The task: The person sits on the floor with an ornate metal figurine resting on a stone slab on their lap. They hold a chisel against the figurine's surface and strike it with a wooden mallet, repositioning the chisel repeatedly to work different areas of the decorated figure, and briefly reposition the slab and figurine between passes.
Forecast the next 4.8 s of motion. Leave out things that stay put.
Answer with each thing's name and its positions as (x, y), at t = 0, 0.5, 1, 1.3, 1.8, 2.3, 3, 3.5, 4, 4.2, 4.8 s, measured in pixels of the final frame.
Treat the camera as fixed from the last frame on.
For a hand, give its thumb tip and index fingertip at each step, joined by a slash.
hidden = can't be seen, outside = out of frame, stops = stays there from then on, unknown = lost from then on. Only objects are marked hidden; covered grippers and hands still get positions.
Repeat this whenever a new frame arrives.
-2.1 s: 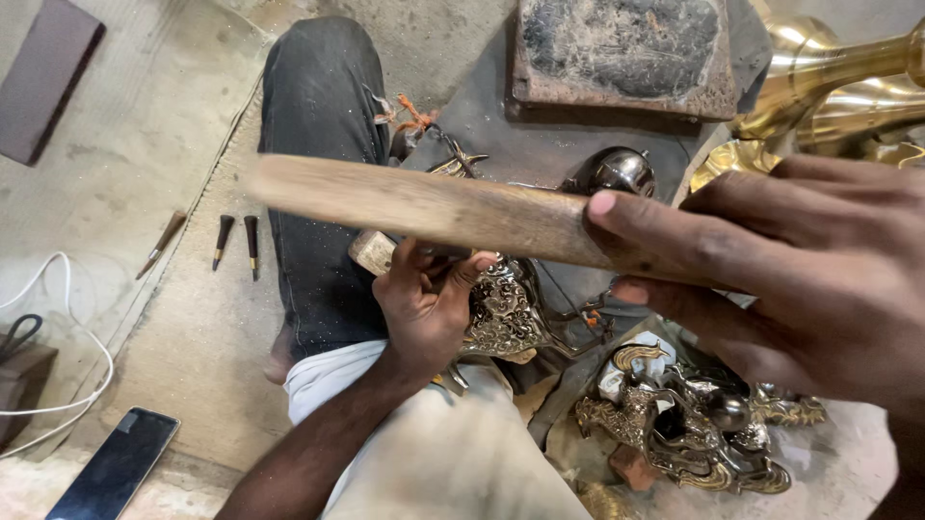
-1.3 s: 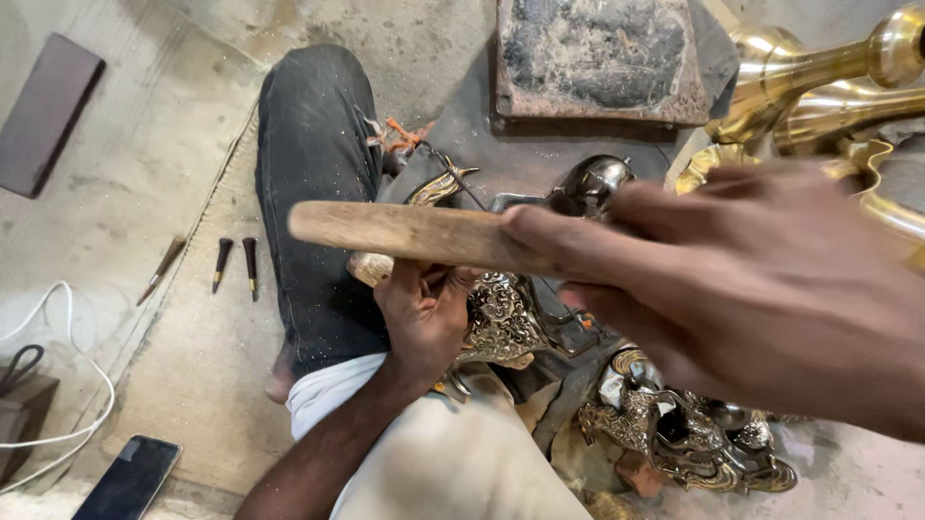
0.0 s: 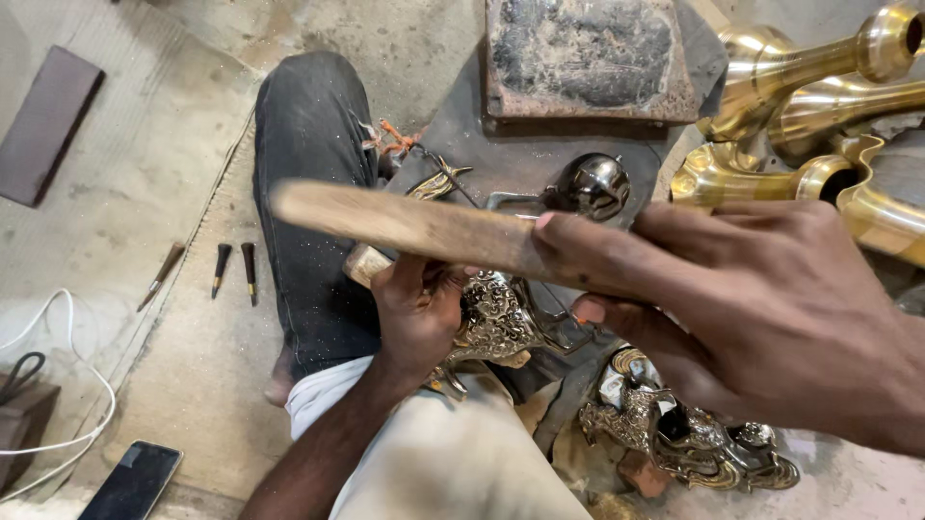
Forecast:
wooden mallet stick: (477, 240) (443, 218) (500, 253) (724, 140) (676, 216) (631, 238) (641, 234) (642, 236) (637, 211) (609, 225) (800, 205)
dark-handled chisel: hidden hidden hidden (438, 202) (535, 247) (538, 245) (539, 247) (538, 249) (498, 250) (506, 267) (504, 269)
left hand: (468, 258)/(458, 242) (473, 263)/(458, 228) (458, 264)/(466, 248) (458, 244)/(456, 189) (512, 270)/(550, 224) (514, 268)/(556, 223) (509, 267)/(553, 228) (491, 259)/(550, 230) (481, 262)/(517, 228) (468, 272)/(515, 241) (483, 282)/(514, 244)
right hand: (589, 319)/(545, 213) (600, 319)/(573, 206) (638, 341)/(626, 241) (644, 286)/(668, 237) (657, 249)/(685, 227) (654, 241)/(663, 228) (650, 239)/(669, 217) (656, 243)/(674, 226) (639, 249)/(665, 218) (636, 246)/(656, 211) (669, 216)/(709, 195)

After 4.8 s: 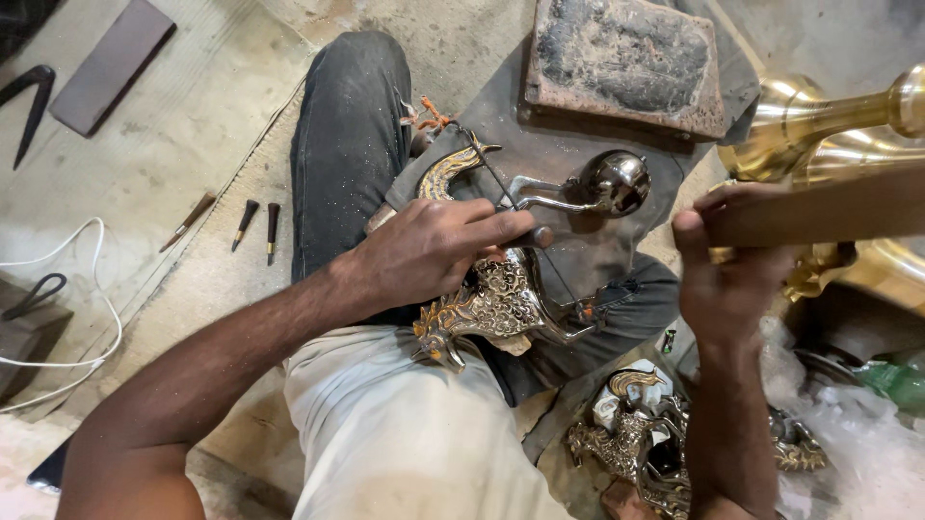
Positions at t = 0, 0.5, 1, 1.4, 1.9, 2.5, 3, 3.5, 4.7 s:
wooden mallet stick: (817, 211) (806, 210) (816, 205) (744, 220) (750, 228) (743, 175) (717, 215) (639, 233) (676, 181)
dark-handled chisel: (520, 240) (524, 239) (527, 238) (531, 240) (508, 145) (536, 151) (586, 229) (589, 231) (564, 178)
left hand: (498, 252)/(533, 216) (500, 247)/(538, 217) (502, 252)/(540, 218) (503, 246)/(547, 216) (490, 171)/(513, 154) (538, 209)/(549, 133) (548, 238)/(601, 215) (544, 236)/(601, 219) (546, 201)/(580, 157)
right hand: (687, 213)/(728, 196) (706, 219)/(761, 192) (697, 223)/(752, 196) (686, 222)/(713, 213) (685, 229)/(717, 223) (650, 251)/(681, 232) (649, 311)/(690, 268) (616, 316)/(664, 274) (662, 284)/(709, 230)

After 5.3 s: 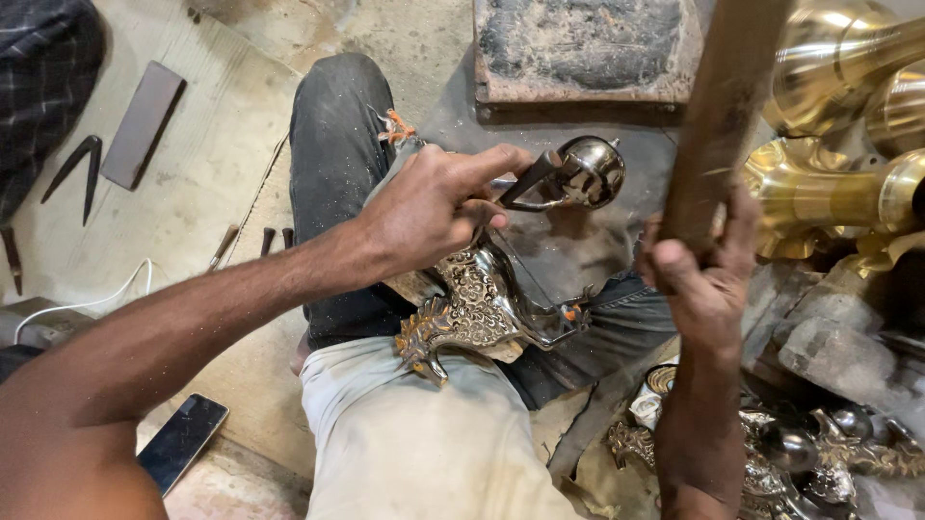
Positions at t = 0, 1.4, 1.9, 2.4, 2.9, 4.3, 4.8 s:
wooden mallet stick: (720, 123) (634, 127) (606, 126) (657, 111) (604, 112) (603, 123) (676, 37)
dark-handled chisel: (522, 185) (505, 178) (485, 158) (471, 169) (474, 168) (450, 174) (446, 173)
left hand: (481, 205)/(528, 167) (490, 209)/(512, 159) (483, 203)/(494, 145) (469, 212)/(481, 150) (471, 209)/(477, 157) (456, 218)/(461, 163) (451, 214)/(450, 157)
right hand: (676, 242)/(721, 175) (656, 244)/(694, 176) (657, 255)/(681, 181) (682, 187)/(685, 141) (695, 156)/(680, 125) (676, 180)/(665, 123) (649, 115)/(683, 71)

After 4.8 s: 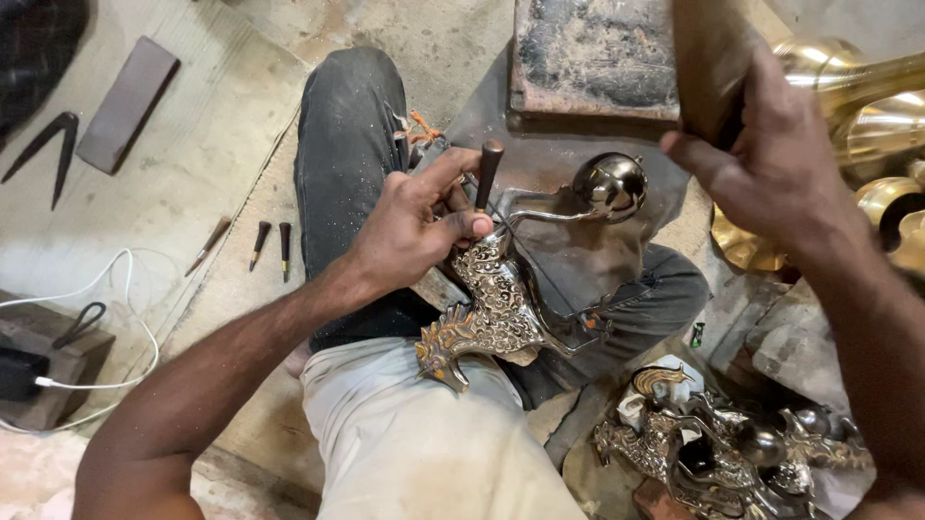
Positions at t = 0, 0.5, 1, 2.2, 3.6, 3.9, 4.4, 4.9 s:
wooden mallet stick: (713, 65) (719, 68) (718, 69) (705, 46) (640, 69) (611, 125) (616, 135) (621, 163)
dark-handled chisel: (486, 179) (486, 184) (486, 188) (472, 193) (456, 198) (453, 211) (455, 219) (424, 219)
left hand: (490, 220)/(490, 163) (487, 222)/(494, 163) (484, 226)/(494, 165) (475, 235)/(475, 168) (468, 235)/(461, 177) (466, 235)/(462, 181) (461, 247)/(453, 209) (441, 235)/(426, 196)
right hand: (681, 136)/(714, 97) (680, 136)/(712, 101) (692, 152)/(715, 117) (670, 133)/(712, 83) (687, 115)/(669, 67) (687, 131)/(655, 81) (697, 146)/(660, 96) (708, 198)/(694, 147)

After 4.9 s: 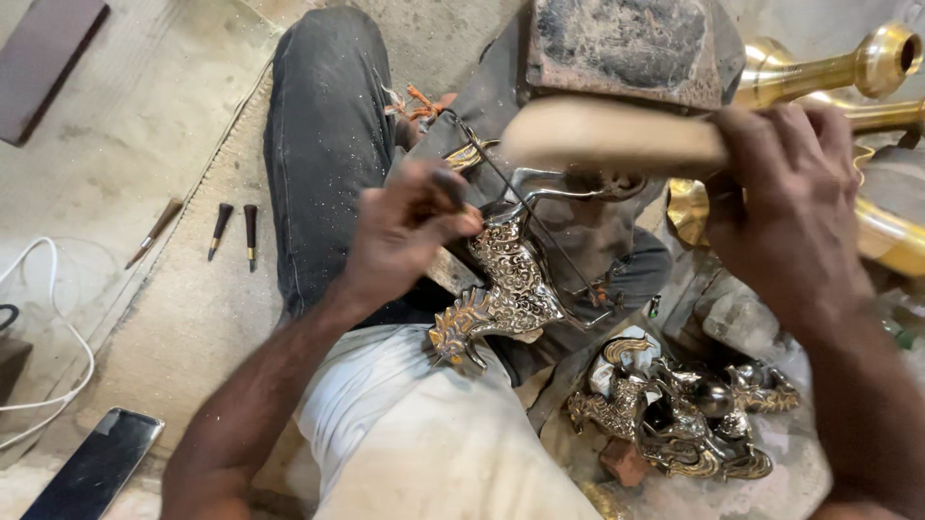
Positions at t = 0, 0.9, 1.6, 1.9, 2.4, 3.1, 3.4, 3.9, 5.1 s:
wooden mallet stick: (643, 140) hidden hidden hidden (661, 265) (713, 287) (705, 274) (693, 285) hidden
dark-handled chisel: (451, 195) hidden hidden hidden hidden (439, 236) (494, 275) (527, 322) (466, 259)
left hand: (468, 213)/(455, 171) (303, 287)/(302, 256) (243, 317)/(258, 292) (188, 206)/(212, 185) outside (453, 281)/(462, 236) (488, 305)/(509, 257) (500, 322)/(541, 299) (484, 263)/(484, 240)
right hand: (723, 175)/(722, 125) (640, 206)/(644, 173) (628, 206)/(622, 173) (635, 199)/(637, 183) (624, 273)/(638, 265) (645, 335)/(673, 324) (641, 310)/(654, 329) (646, 324)/(653, 325) (628, 327)/(647, 302)

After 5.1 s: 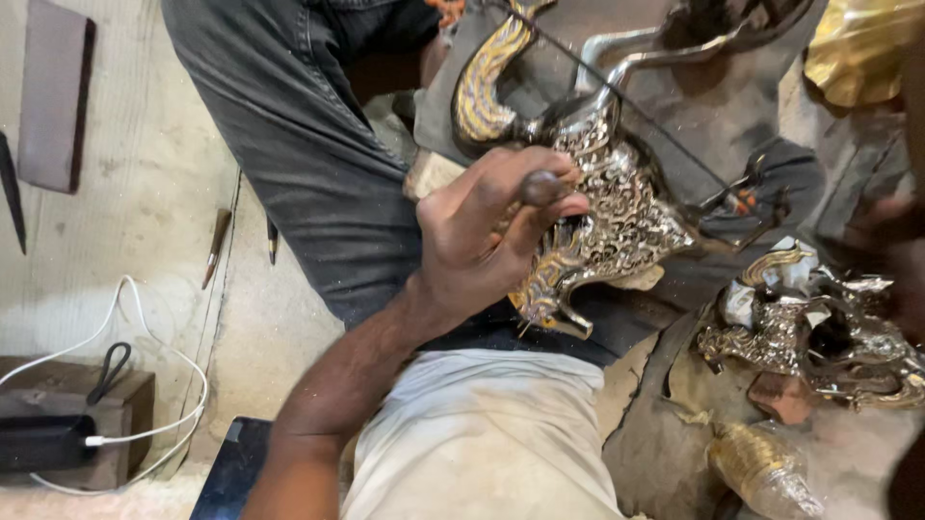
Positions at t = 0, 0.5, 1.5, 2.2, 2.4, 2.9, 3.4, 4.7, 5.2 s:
wooden mallet stick: hidden (699, 122) (554, 116) (532, 177) (526, 186) (583, 188) (550, 105) (528, 186) (543, 182)
dark-handled chisel: (538, 192) hidden hidden hidden hidden hidden (500, 181) hidden hidden
left hand: (566, 192)/(560, 156) (536, 192)/(572, 185) (556, 197)/(561, 185) (540, 203)/(559, 191) (531, 210)/(559, 195) (517, 205)/(518, 164) (533, 192)/(484, 145) (499, 204)/(505, 197) (506, 218)/(511, 204)
right hand: (795, 236)/(824, 192) (739, 121)/(739, 62) (781, 115)/(766, 58) (726, 89)/(714, 57) (723, 95)/(709, 59) (727, 111)/(704, 82) (737, 106)/(748, 39) (704, 170)/(645, 76) (744, 158)/(692, 85)

